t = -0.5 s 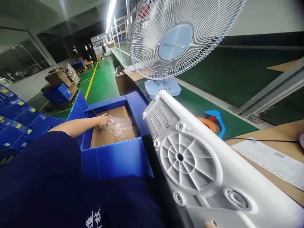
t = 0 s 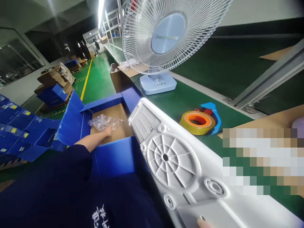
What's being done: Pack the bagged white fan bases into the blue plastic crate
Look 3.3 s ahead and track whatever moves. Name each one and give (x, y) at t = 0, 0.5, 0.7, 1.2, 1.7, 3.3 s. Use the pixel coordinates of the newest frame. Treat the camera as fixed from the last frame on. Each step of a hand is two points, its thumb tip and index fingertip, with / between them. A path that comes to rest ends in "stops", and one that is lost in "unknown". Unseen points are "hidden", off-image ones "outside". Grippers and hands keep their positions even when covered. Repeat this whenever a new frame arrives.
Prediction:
white plastic fan base: hidden (151, 153) (143, 149) (135, 141) (141, 135) (139, 134)
clear plastic bag: (105, 123) (110, 119) (111, 118) (113, 119) (118, 116) (148, 145)
left hand: (116, 130)/(113, 131) (109, 111)/(110, 112) (114, 114)/(116, 113) (124, 126)/(129, 124) (121, 135)/(128, 130) (147, 153)/(156, 144)

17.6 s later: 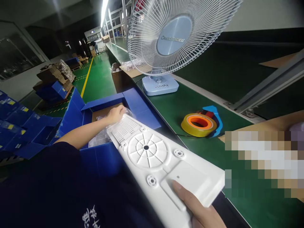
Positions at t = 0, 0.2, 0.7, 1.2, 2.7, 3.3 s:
white plastic fan base: (154, 158) (155, 153) (148, 145) (149, 140) (135, 141) (111, 111)
clear plastic bag: (120, 120) (115, 130) (120, 116) (136, 113) (143, 147) (115, 112)
left hand: (124, 109)/(124, 111) (125, 122)/(123, 124) (149, 128)/(147, 128) (147, 135)/(140, 128) (120, 128)/(129, 120) (98, 113)/(103, 107)
right hand: (174, 186)/(174, 172) (167, 175)/(173, 162) (152, 167)/(162, 152) (152, 166)/(165, 150) (151, 165)/(148, 150) (164, 138)/(162, 133)

